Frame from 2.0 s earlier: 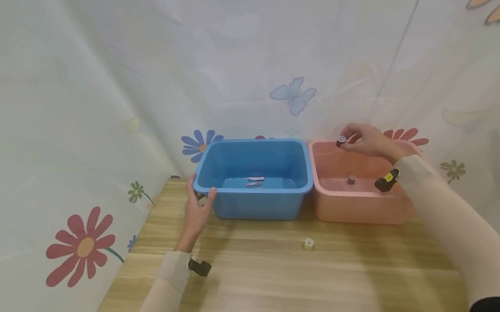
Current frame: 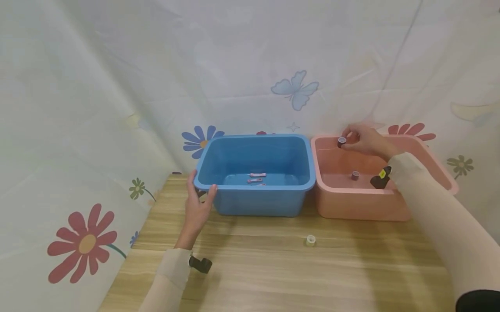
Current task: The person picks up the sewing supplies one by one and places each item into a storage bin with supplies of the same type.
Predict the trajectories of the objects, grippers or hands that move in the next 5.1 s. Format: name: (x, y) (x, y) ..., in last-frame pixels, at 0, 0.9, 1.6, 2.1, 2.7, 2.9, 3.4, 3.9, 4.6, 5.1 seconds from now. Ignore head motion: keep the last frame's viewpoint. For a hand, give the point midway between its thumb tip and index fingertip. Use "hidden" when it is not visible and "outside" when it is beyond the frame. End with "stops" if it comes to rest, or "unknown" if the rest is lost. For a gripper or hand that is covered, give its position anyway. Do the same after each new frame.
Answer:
dark purple thread spool: (341, 141) (334, 177) stops
right hand: (334, 144) (334, 144) (337, 139) (337, 136) (339, 138) (339, 139) (337, 143) (336, 149) (334, 154) (334, 158)

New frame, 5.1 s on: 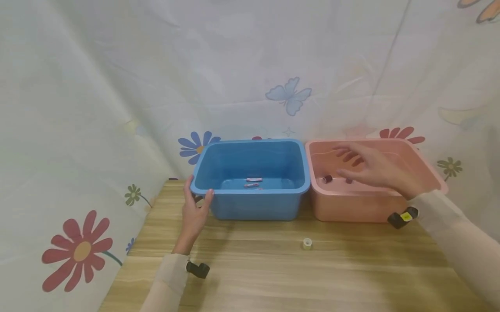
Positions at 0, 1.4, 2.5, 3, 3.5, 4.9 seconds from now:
right hand: (328, 160) (330, 177) (330, 191) (326, 200) (323, 211) (308, 229)

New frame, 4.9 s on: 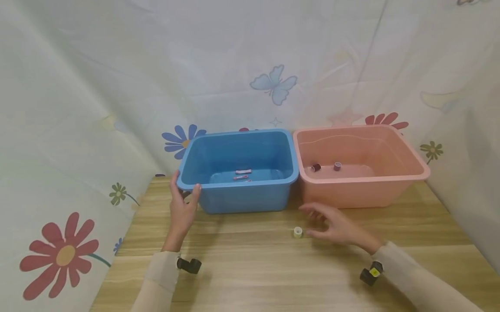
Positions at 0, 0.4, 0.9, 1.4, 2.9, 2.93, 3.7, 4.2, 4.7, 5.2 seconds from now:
right hand: (297, 219) (295, 221) (292, 226) (291, 228) (292, 231) (292, 231) (293, 231) stops

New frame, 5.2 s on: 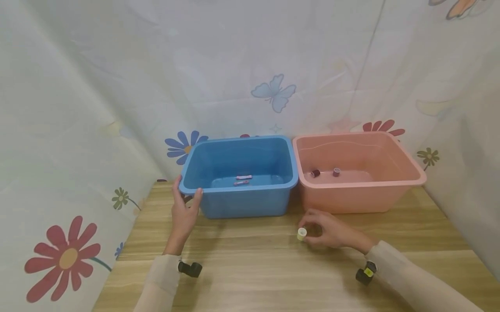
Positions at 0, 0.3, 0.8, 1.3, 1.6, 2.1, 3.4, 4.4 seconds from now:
pale yellow thread spool: (302, 234) (302, 232) (304, 230) (304, 227) (304, 224) (307, 221) (315, 211) (321, 191)
right hand: (295, 233) (296, 232) (297, 230) (297, 227) (297, 225) (301, 221) (309, 212) (314, 191)

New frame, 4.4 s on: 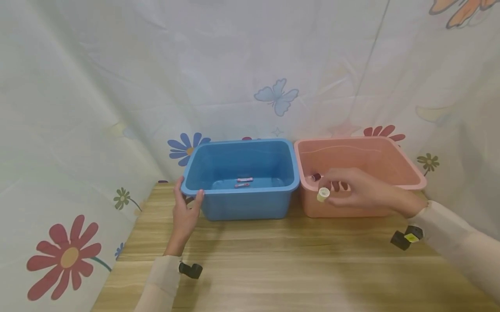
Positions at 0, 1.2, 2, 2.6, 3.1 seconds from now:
pale yellow thread spool: (323, 194) (327, 165) (329, 149) (334, 141) (334, 139)
right hand: (315, 194) (323, 171) (322, 153) (327, 145) (327, 143)

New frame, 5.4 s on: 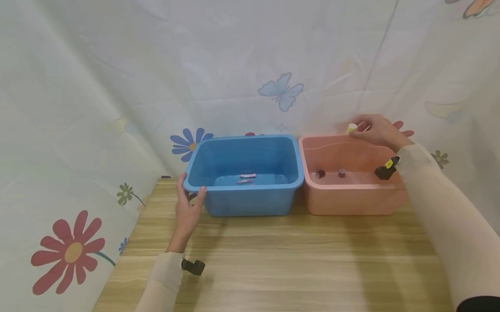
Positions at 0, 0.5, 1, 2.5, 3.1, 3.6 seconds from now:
pale yellow thread spool: (352, 129) (355, 130) (358, 131) hidden hidden (348, 183)
right hand: (342, 130) (345, 132) (349, 134) stops

